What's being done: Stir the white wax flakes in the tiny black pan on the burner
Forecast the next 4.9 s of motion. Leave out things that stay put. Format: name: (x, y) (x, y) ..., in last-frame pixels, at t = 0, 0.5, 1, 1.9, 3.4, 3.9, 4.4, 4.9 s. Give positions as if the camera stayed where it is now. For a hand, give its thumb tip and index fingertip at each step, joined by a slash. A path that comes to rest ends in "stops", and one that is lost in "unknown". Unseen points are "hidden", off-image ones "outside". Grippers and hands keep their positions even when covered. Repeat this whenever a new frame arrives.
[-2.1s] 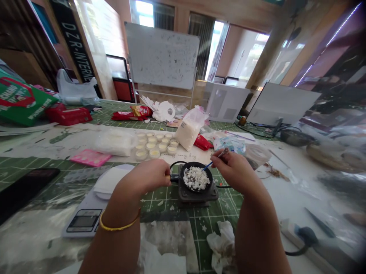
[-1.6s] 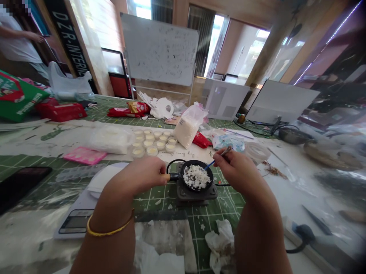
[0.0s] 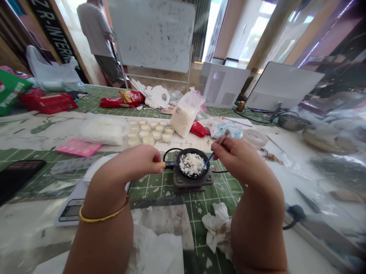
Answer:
thin blue-tipped stirring tool: (215, 151) (210, 148) (214, 143) (199, 146) (203, 150) (208, 157) (203, 149) (213, 144)
right hand: (211, 144)/(212, 153) (211, 143)/(212, 152) (213, 138)/(212, 145) (198, 144)/(195, 152) (203, 148)/(203, 157) (204, 153)/(204, 161) (204, 149)/(203, 157) (210, 141)/(210, 152)

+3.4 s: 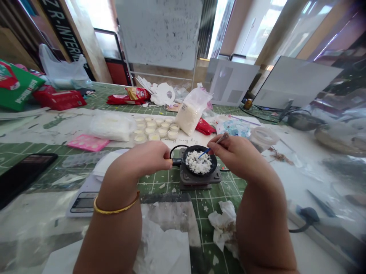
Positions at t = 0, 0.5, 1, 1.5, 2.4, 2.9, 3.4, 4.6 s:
thin blue-tipped stirring tool: (213, 147) (218, 154) (212, 146) (223, 141) (215, 147) (211, 145) (213, 147) (203, 146)
right hand: (213, 145)/(212, 154) (215, 150)/(214, 158) (214, 146)/(213, 155) (220, 138)/(219, 149) (212, 145)/(211, 154) (210, 144)/(206, 150) (213, 144)/(211, 153) (205, 144)/(201, 152)

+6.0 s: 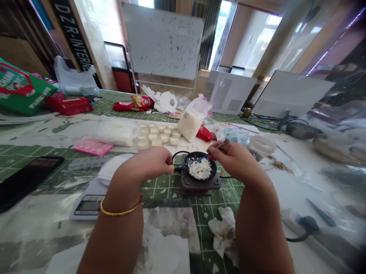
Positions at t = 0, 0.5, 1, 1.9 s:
thin blue-tipped stirring tool: (213, 151) (212, 153) (217, 151) (219, 156)
right hand: (210, 148)/(208, 158) (212, 150)/(211, 159) (217, 148)/(217, 158) (218, 154)/(216, 164)

